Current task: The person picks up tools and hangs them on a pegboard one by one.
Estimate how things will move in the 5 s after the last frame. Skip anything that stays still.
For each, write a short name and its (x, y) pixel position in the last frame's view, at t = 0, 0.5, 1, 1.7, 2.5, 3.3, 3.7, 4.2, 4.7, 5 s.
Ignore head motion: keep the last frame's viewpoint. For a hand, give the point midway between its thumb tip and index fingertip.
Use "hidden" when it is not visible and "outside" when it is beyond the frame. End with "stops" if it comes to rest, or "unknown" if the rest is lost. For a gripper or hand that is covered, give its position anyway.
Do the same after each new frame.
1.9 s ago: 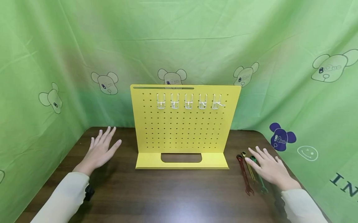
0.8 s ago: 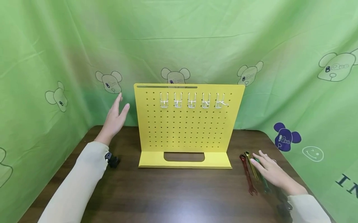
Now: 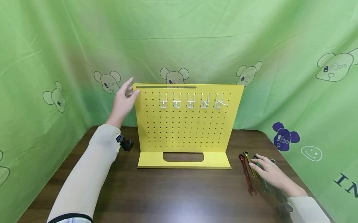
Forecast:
red wrench: (247, 174) (247, 174) (247, 174) (247, 175) (249, 175) (247, 168) (235, 160) (204, 150) (185, 141) (177, 133)
right hand: (259, 162) (258, 165) (256, 169) (257, 173) (257, 172) (254, 166) (240, 159) (211, 150) (192, 140) (184, 132)

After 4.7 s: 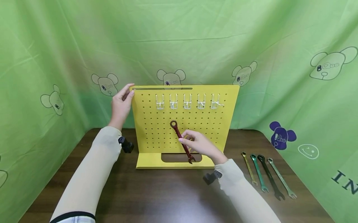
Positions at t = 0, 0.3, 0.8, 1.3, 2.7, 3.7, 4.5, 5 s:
red wrench: (182, 142) (175, 134) (168, 126) (166, 125) (161, 120) stops
right hand: (189, 140) (182, 133) (174, 124) (173, 123) (182, 130) (222, 148) (255, 158) (257, 164)

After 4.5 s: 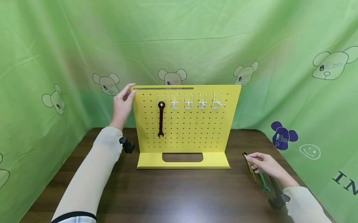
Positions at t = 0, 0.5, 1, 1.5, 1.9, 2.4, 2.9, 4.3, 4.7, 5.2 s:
gold wrench: (250, 168) (250, 168) (250, 168) (250, 168) (251, 168) (251, 167) (249, 159) (185, 126) (181, 124) (176, 121)
right hand: (256, 159) (258, 164) (259, 166) (260, 166) (261, 166) (258, 165) (255, 156) (191, 124) (189, 122) (185, 120)

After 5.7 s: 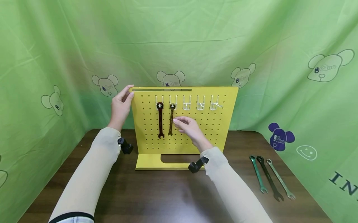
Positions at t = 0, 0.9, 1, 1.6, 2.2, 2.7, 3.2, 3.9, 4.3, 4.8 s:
right hand: (184, 120) (207, 142) (212, 146) (249, 160) (266, 165) (266, 168) (268, 171) (267, 171) (267, 171) (264, 166)

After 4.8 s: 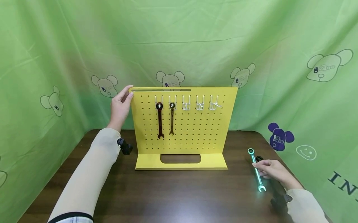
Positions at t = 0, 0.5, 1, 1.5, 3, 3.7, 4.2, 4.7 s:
green wrench: (256, 170) (247, 160) (225, 150) (203, 138) (187, 122) (185, 120) stops
right hand: (264, 166) (254, 156) (233, 147) (211, 136) (195, 121) (197, 121) (208, 133) (233, 146)

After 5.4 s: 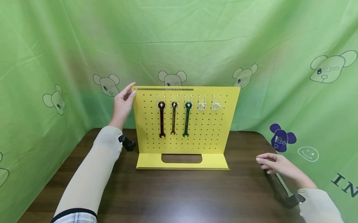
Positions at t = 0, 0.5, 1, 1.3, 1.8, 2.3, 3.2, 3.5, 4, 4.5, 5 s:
black wrench: (271, 180) (271, 180) (271, 180) (270, 179) (269, 178) (270, 178) (272, 178) (272, 177) (264, 168) (250, 155) (232, 142)
right hand: (266, 159) (277, 167) (277, 170) (277, 171) (278, 175) (279, 174) (276, 174) (276, 173) (270, 164) (258, 152) (239, 138)

